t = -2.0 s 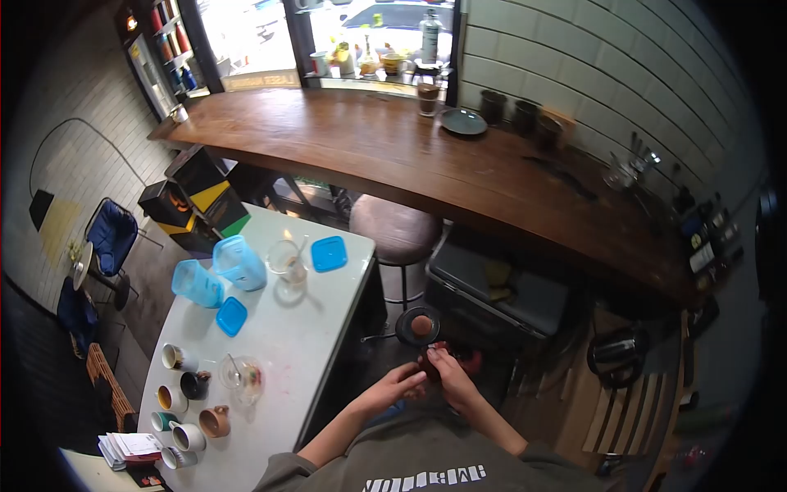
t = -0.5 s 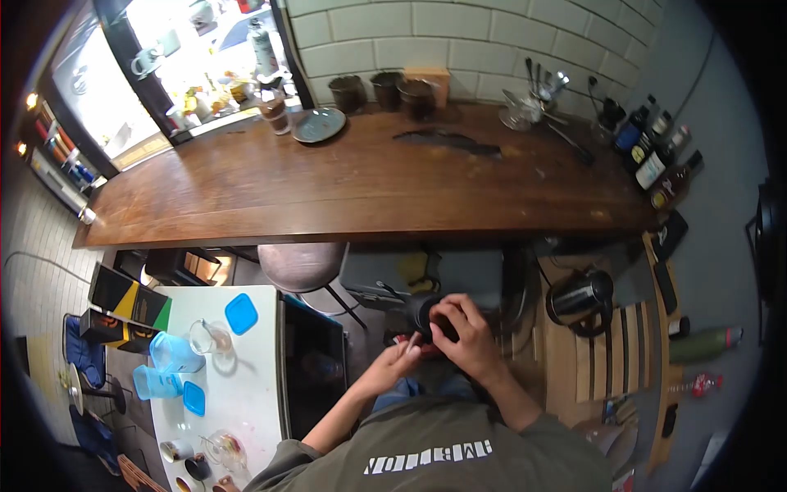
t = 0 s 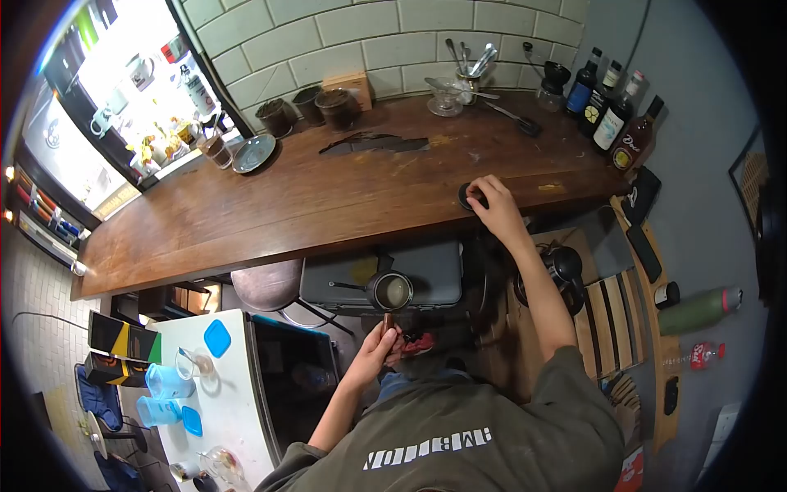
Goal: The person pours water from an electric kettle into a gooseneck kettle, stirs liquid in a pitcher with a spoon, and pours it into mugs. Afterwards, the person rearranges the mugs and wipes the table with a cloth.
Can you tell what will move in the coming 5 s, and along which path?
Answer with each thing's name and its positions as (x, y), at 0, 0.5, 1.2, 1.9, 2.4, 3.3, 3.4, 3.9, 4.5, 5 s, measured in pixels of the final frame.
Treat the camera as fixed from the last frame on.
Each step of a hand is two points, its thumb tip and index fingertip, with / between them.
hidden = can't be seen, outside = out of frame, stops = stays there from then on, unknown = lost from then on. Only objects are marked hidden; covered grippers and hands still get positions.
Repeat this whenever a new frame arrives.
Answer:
black gooseneck kettle: (391, 292) (454, 295) (483, 303) (482, 296) (485, 296) (488, 296) (491, 297) (494, 302) (493, 308) (493, 311)
left hand: (394, 327)/(402, 331) (449, 317)/(446, 333) (477, 323)/(474, 339) (479, 317)/(479, 331) (485, 318)/(484, 324) (488, 320)/(490, 326) (491, 319)/(490, 332) (494, 323)/(495, 334) (491, 329)/(493, 341) (493, 332)/(490, 347)
right hand: (471, 195)/(474, 187) (579, 266)/(578, 262) (582, 289)/(567, 300) (616, 221)/(611, 251) (560, 229)/(571, 237) (544, 232)/(569, 234) (548, 234)/(571, 236) (554, 244)/(577, 246) (549, 252)/(573, 246) (553, 253)/(577, 250)

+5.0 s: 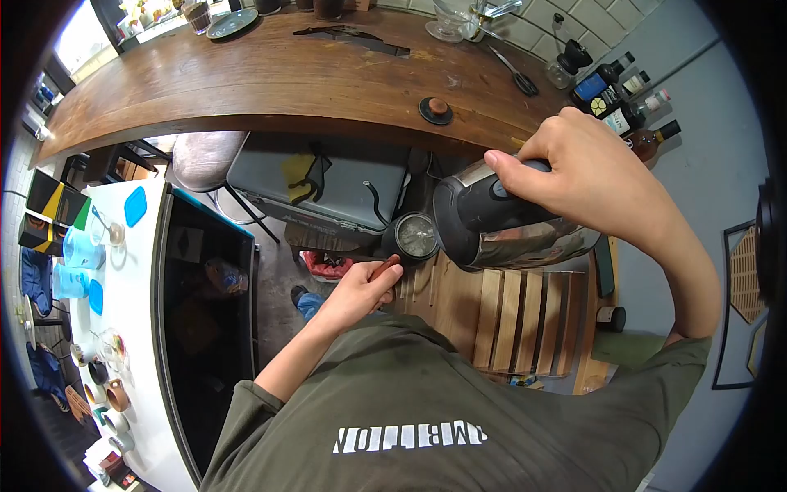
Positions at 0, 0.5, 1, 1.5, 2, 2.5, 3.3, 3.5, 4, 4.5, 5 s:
black gooseneck kettle: (411, 239) (413, 238) (411, 237) (408, 240) (405, 243) (395, 237) (375, 216) (376, 215) (385, 207) (350, 196) (284, 188)
steel and black electric kettle: (512, 219) (515, 218) (515, 218) (514, 224) (505, 234) (495, 232) stops
left hand: (402, 263)/(395, 282) (402, 262)/(396, 282) (399, 262)/(397, 279) (396, 267)/(399, 277) (391, 270)/(393, 273) (378, 267)/(381, 268) (355, 244)/(349, 267) (354, 241)/(347, 265) (363, 230)/(354, 254) (328, 218)/(322, 241) (269, 216)/(271, 238)
right hand: (501, 162)/(536, 184) (508, 157)/(539, 184) (506, 157)/(544, 184) (506, 166)/(542, 189) (527, 178)/(549, 206) (555, 188)/(562, 225) (539, 252)/(516, 260) (536, 256)/(514, 263) (528, 271)/(505, 273) (501, 178)/(506, 171) (436, 105)/(440, 92)

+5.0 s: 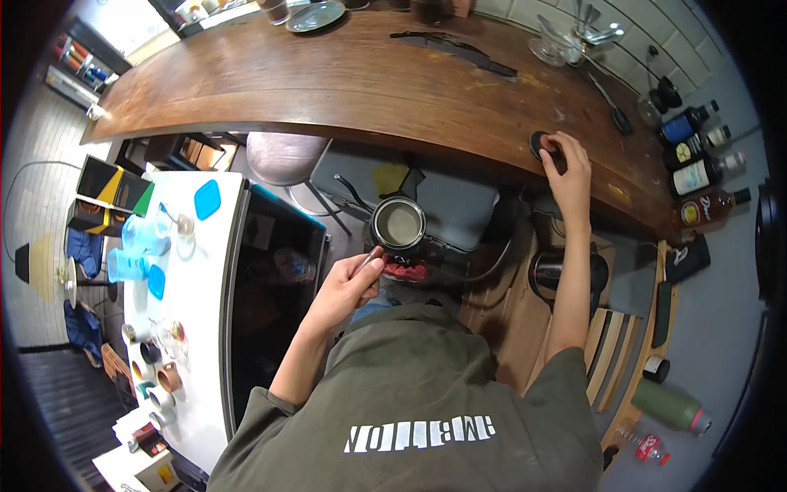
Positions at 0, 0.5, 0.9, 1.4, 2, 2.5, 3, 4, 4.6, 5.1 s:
black gooseneck kettle: (398, 225) (395, 241) (349, 271) (216, 294) (173, 298) (171, 287) (175, 279) (171, 288) (153, 296) (150, 292)
black lid with wooden knob: (542, 145) (452, 203) (353, 263) (216, 289) (169, 294) (177, 281) (181, 274) (178, 278) (160, 286) (158, 283)
left hand: (381, 254)/(380, 275) (381, 275)/(380, 297) (348, 302)/(354, 324) (221, 316)/(235, 331) (180, 316)/(192, 325) (178, 301)/(188, 308) (183, 289)/(192, 291) (177, 368)/(183, 367) stops
right hand: (550, 148)/(555, 134) (464, 224)/(465, 203) (366, 274)/(354, 262) (216, 295)/(200, 288) (165, 301)/(156, 296) (163, 280)/(161, 276) (188, 280)/(196, 284) (177, 290)/(185, 302) (158, 303)/(165, 309) (157, 299)/(163, 307)

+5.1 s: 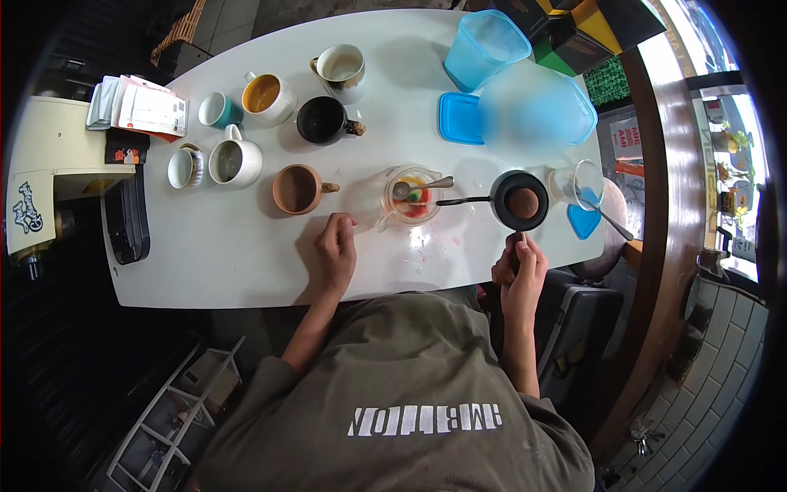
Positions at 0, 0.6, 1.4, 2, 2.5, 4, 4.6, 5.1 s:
black gooseneck kettle: (518, 200) (529, 196) (543, 207) (535, 204) (535, 200) (546, 197) stops
black lid with wooden knob: (524, 202) (531, 197) (545, 208) (537, 206) (536, 201) (546, 197) stops
metal spoon: (423, 186) (423, 186) (425, 189) (424, 204) stops
left hand: (345, 215)/(350, 221) (346, 215)/(350, 222) (391, 230)/(388, 230) stops
right hand: (521, 236)/(507, 247) (529, 235)/(518, 247) (541, 244)/(528, 255) (535, 242)/(523, 255) (536, 238)/(524, 252) (546, 235)/(534, 248) stops

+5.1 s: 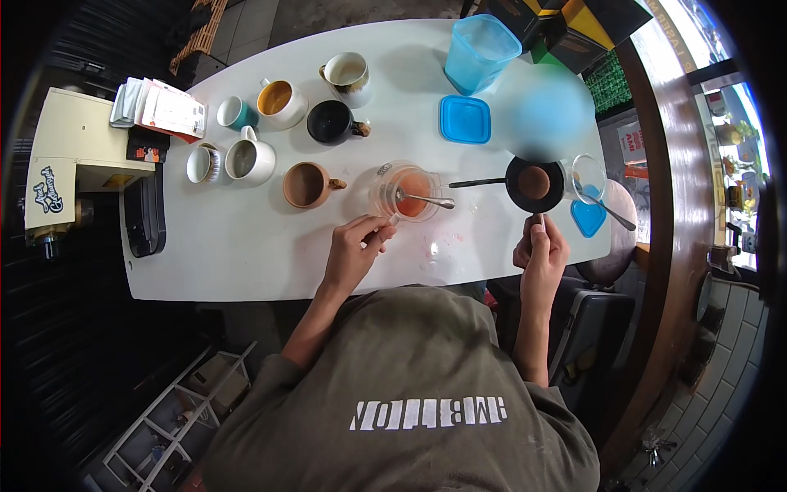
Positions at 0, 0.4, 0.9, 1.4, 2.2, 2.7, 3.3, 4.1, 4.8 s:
black gooseneck kettle: (534, 183) (532, 181) (533, 182) (531, 182) (521, 180) (504, 189) (511, 194) stops
black lid with wooden knob: (534, 183) (532, 181) (533, 183) (531, 183) (522, 180) (510, 185) (518, 190) stops
glass pitcher with handle: (407, 193) (408, 193) (407, 193) (408, 192) (407, 194) (407, 193) (397, 191) (402, 194) (397, 205)
left hand: (392, 226)/(390, 226) (391, 227)/(390, 226) (391, 227)/(390, 226) (392, 227)/(390, 226) (393, 228)/(390, 225) (391, 226)/(388, 223) (382, 217)/(377, 219) (377, 205)/(372, 215) (377, 219)/(367, 228)
right hand: (536, 219)/(526, 233) (535, 219)/(524, 233) (534, 219)/(524, 231) (533, 219)/(522, 230) (524, 218)/(517, 230) (520, 220)/(505, 232) (521, 222)/(507, 227) (548, 229)/(541, 251) (436, 211)/(458, 226)

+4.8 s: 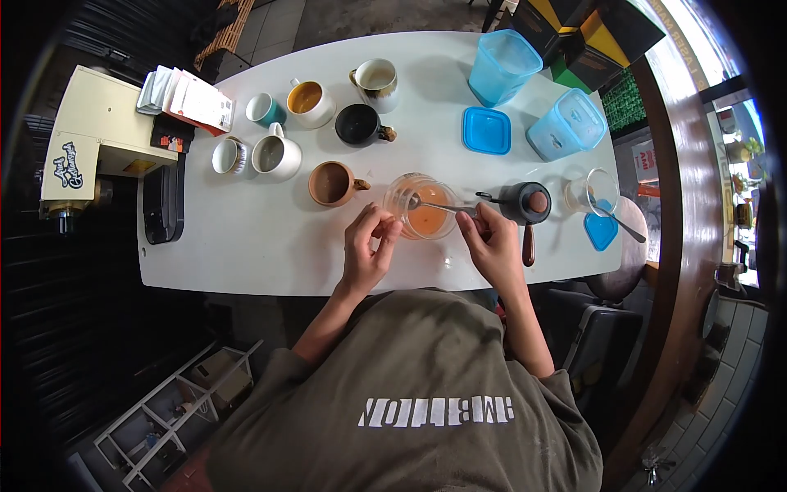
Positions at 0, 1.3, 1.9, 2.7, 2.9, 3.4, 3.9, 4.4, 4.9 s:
glass pitcher with handle: (421, 207) (426, 207) (430, 205) (435, 214) stops
metal spoon: (441, 205) (440, 231) (445, 223) (450, 229) stops
left hand: (401, 218)/(390, 227) (413, 221)/(403, 222) (413, 219)/(405, 220) (423, 225)/(412, 223) stops
right hand: (457, 215)/(478, 230) (456, 232)/(468, 235) (463, 226)/(466, 223) (466, 228)/(475, 229) (468, 229)/(473, 226) (471, 229)/(476, 225) stops

